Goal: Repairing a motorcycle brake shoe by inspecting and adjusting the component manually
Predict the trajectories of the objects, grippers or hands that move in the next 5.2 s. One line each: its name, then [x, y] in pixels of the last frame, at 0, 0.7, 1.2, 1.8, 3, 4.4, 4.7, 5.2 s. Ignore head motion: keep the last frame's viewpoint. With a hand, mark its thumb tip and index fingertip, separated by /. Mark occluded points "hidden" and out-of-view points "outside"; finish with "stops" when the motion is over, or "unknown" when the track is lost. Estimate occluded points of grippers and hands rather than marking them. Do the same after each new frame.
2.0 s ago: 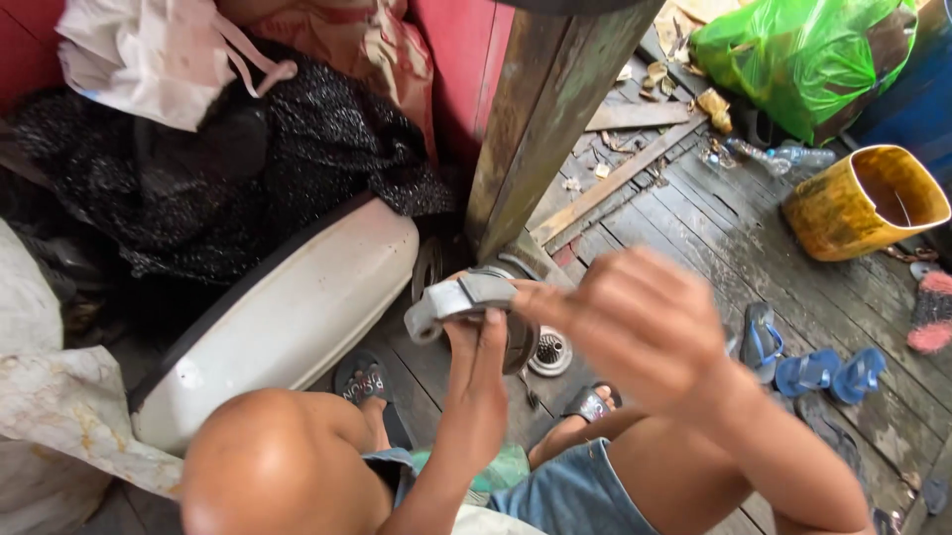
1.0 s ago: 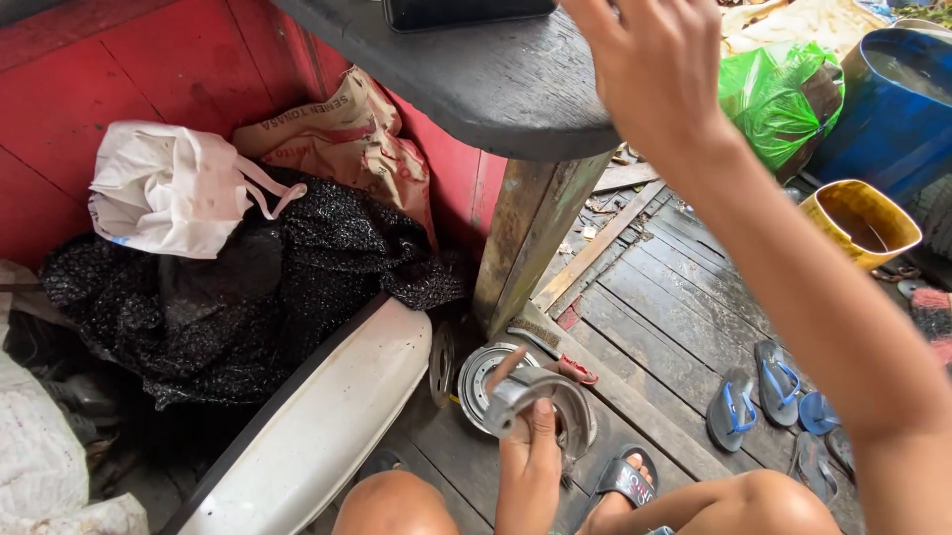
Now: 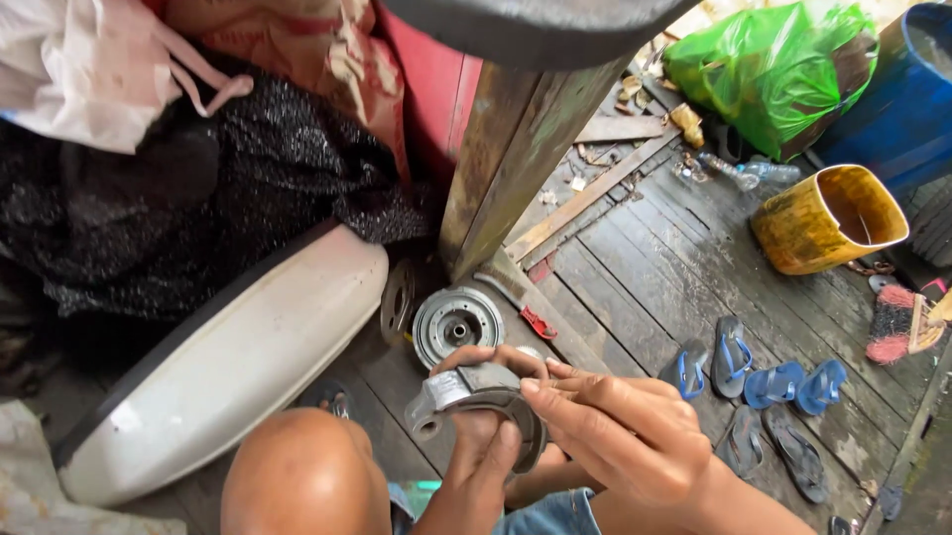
curved gray metal brake shoe: [494, 386] [449, 424] [423, 442] [410, 455] [420, 451] [447, 457] [450, 461] [474, 443]
small thin metal blade: hidden [502, 435] [488, 449] [500, 460] [511, 460] [501, 448] [522, 454] [502, 435]
left hand: [500, 423]/[492, 363] [486, 467]/[471, 397] [447, 498]/[437, 426] [366, 504]/[417, 442] [367, 500]/[419, 441] [446, 465]/[474, 438] [442, 470]/[487, 436] [459, 462]/[473, 410]
right hand: [552, 424]/[536, 394] [528, 486]/[500, 453] [504, 490]/[476, 466] [508, 492]/[485, 475] [533, 496]/[496, 468] [519, 468]/[517, 436] [523, 471]/[518, 448] [522, 468]/[513, 447]

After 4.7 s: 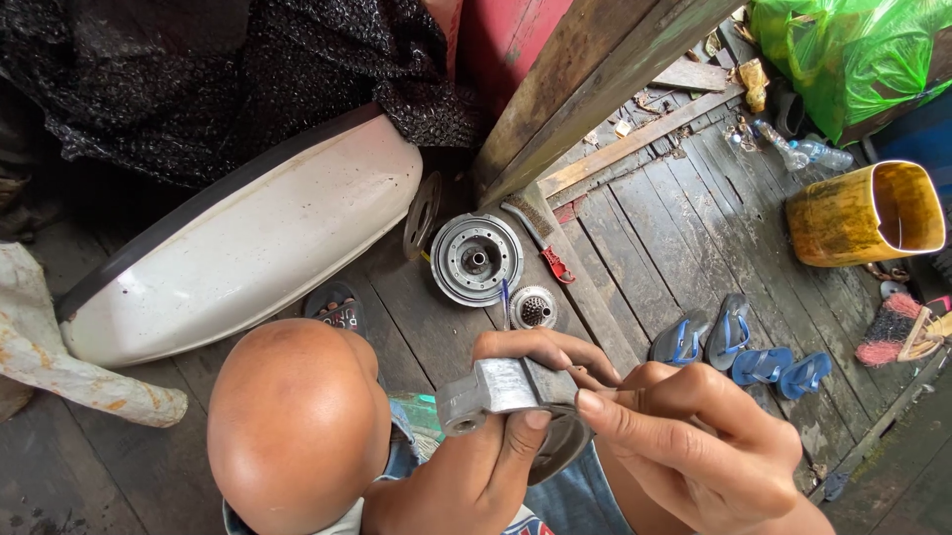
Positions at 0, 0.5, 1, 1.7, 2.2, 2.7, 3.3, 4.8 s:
curved gray metal brake shoe: [541, 389] [535, 372] [539, 371] [550, 374] [560, 374] [560, 382] [547, 381] [548, 373]
small thin metal blade: [598, 394] [575, 370] [575, 369] [585, 373] [592, 377] [589, 388] [563, 393] [568, 384]
left hand: [542, 399]/[582, 369] [519, 389]/[536, 338] [532, 386]/[565, 358] [544, 387]/[579, 368] [550, 379]/[579, 357] [553, 390]/[586, 368] [546, 389]/[582, 363] [534, 374]/[566, 349]
right hand: [592, 411]/[599, 387] [591, 407]/[588, 384] [602, 406]/[586, 384] [608, 413]/[598, 389] [618, 421]/[605, 393] [612, 411]/[607, 390] [589, 405]/[595, 381] [605, 418]/[595, 389]

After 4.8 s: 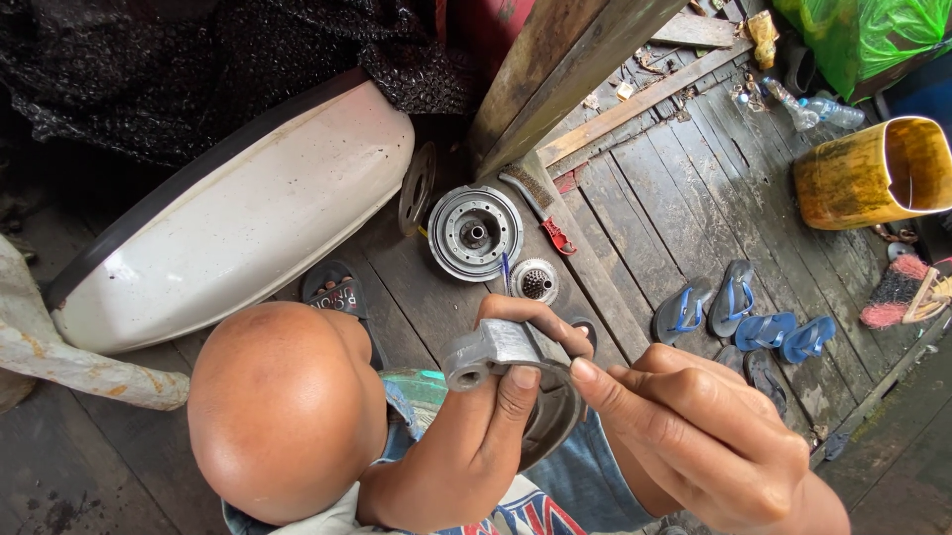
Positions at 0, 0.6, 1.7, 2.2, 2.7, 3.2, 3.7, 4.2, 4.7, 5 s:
curved gray metal brake shoe: [541, 357] [544, 357] [489, 363] [502, 355] [473, 336] [468, 336] [470, 338] [468, 334] [473, 336] [479, 335]
small thin metal blade: [564, 366] [561, 364] [555, 390] [529, 369] hidden hidden hidden [536, 364] [544, 373] [548, 379]
left hand: [526, 359]/[561, 330] [525, 359]/[558, 322] [462, 372]/[498, 344] [487, 362]/[522, 330] [445, 343]/[480, 317] [430, 341]/[469, 319] [427, 346]/[465, 321] [426, 346]/[463, 320] [428, 351]/[466, 320] [434, 353]/[472, 321]
right hand: [603, 400]/[592, 371] [612, 389]/[591, 372] [574, 398]/[587, 374] [560, 387]/[559, 361] [558, 376]/[549, 359] [562, 389]/[555, 364] [569, 397]/[557, 371] [564, 411]/[550, 372] [582, 416]/[559, 373] [572, 395]/[561, 383]

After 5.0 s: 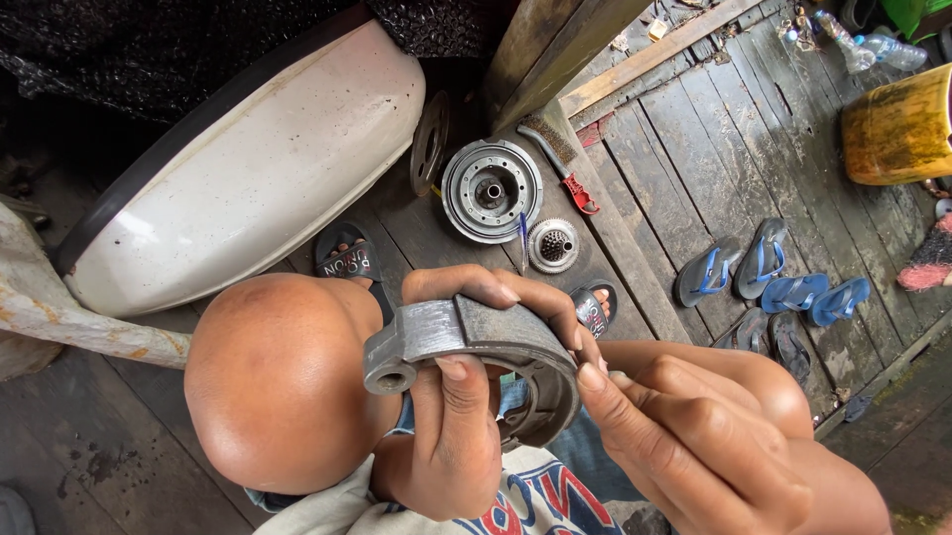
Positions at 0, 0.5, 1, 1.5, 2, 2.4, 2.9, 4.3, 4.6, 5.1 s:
curved gray metal brake shoe: [506, 330] [511, 335] [511, 343] [512, 344] [496, 343] [448, 348] [443, 331] [464, 327] [447, 321] [345, 336]
small thin metal blade: [579, 366] [585, 374] [612, 387] [615, 389] [611, 384] [571, 361] [563, 348] hidden [565, 352] [514, 337]
left hand: [453, 355]/[497, 309] [460, 359]/[504, 314] [453, 370]/[504, 323] [450, 368]/[506, 324] [439, 377]/[491, 320] [408, 397]/[458, 307] [378, 373]/[443, 307] [394, 366]/[456, 301] [372, 360]/[440, 295] [244, 384]/[265, 310]
right hand: [605, 382]/[595, 372] [629, 401]/[608, 381] [622, 426]/[611, 376] [645, 395]/[610, 401] [622, 446]/[589, 393] [580, 435]/[554, 366] [579, 407]/[560, 364] [606, 405]/[585, 364] [596, 436]/[596, 358] [550, 393]/[537, 354]

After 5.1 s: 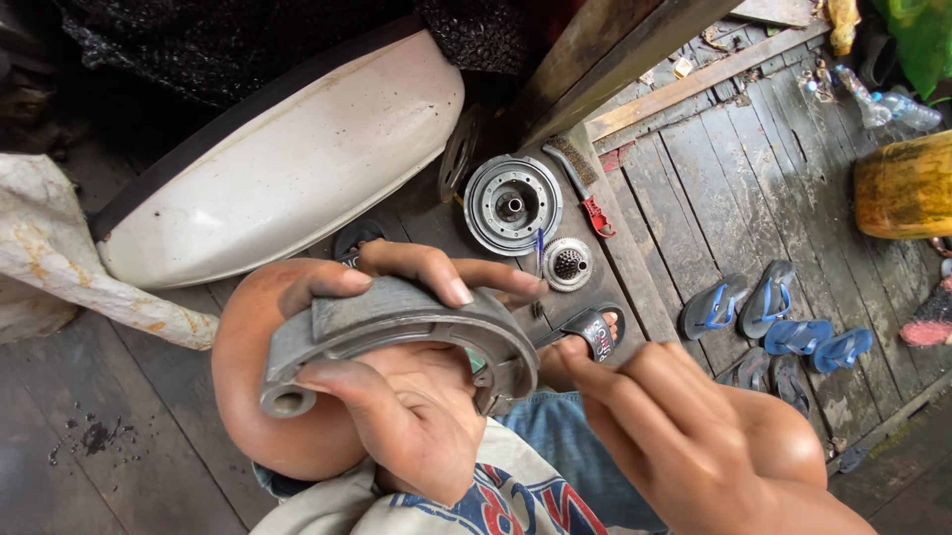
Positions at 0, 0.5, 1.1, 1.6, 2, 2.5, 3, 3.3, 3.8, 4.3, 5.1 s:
curved gray metal brake shoe: [416, 314] [459, 314] [450, 304] [429, 307] [385, 343] [460, 363] [495, 370] [492, 369] [583, 293] [649, 361] [643, 370]
small thin metal blade: [549, 340] [575, 361] [566, 341] [556, 364] [556, 327] hidden hidden hidden [684, 298] [678, 334] [660, 346]
left hand: [322, 347]/[349, 280] [363, 362]/[420, 281] [386, 337]/[434, 289] [351, 358]/[403, 282] [282, 392]/[302, 322] [375, 412]/[436, 337] [427, 419]/[473, 343] [430, 419]/[480, 346] [568, 293]/[594, 272] [640, 345]/[666, 337] [632, 347]/[662, 357]
right hand: [580, 398]/[571, 358] [600, 400]/[597, 363] [580, 377]/[584, 348] [568, 388]/[574, 369] [551, 373]/[545, 348] [597, 378]/[600, 359] [620, 363]/[621, 356] [626, 358]/[633, 362] [716, 348]/[661, 319] [716, 335]/[700, 315] [726, 331]/[674, 322]

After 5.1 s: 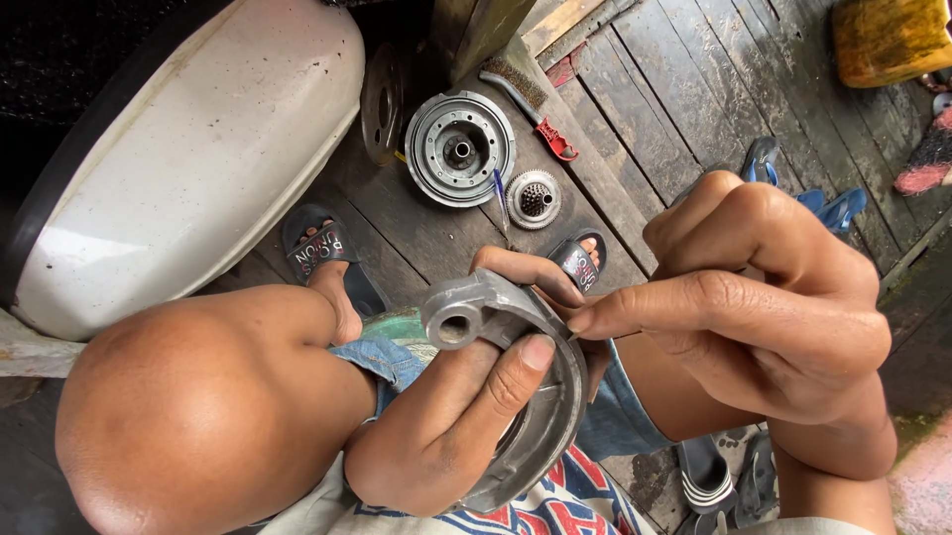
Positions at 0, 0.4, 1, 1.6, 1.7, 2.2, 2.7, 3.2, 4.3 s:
curved gray metal brake shoe: [565, 357] [579, 367] [558, 373] [550, 380] [539, 377] [533, 370] [500, 370] [481, 383] [533, 386]
small thin metal blade: [573, 333] [585, 350] [567, 365] [555, 368] hidden hidden hidden hidden [522, 360]
left hand: [542, 340]/[592, 330] [558, 358]/[600, 348] [530, 352]/[561, 326] [517, 361]/[548, 326] [508, 359]/[537, 331] [503, 351]/[537, 324] [466, 349]/[495, 318] [440, 363]/[467, 325] [497, 368]/[544, 334]
right hand: [644, 303]/[588, 297] [644, 323]/[594, 305] [628, 348]/[582, 333] [607, 350]/[572, 328] [604, 358]/[570, 338] [603, 342]/[568, 325] [590, 349]/[548, 343] [576, 360]/[542, 351] [570, 333]/[550, 314]

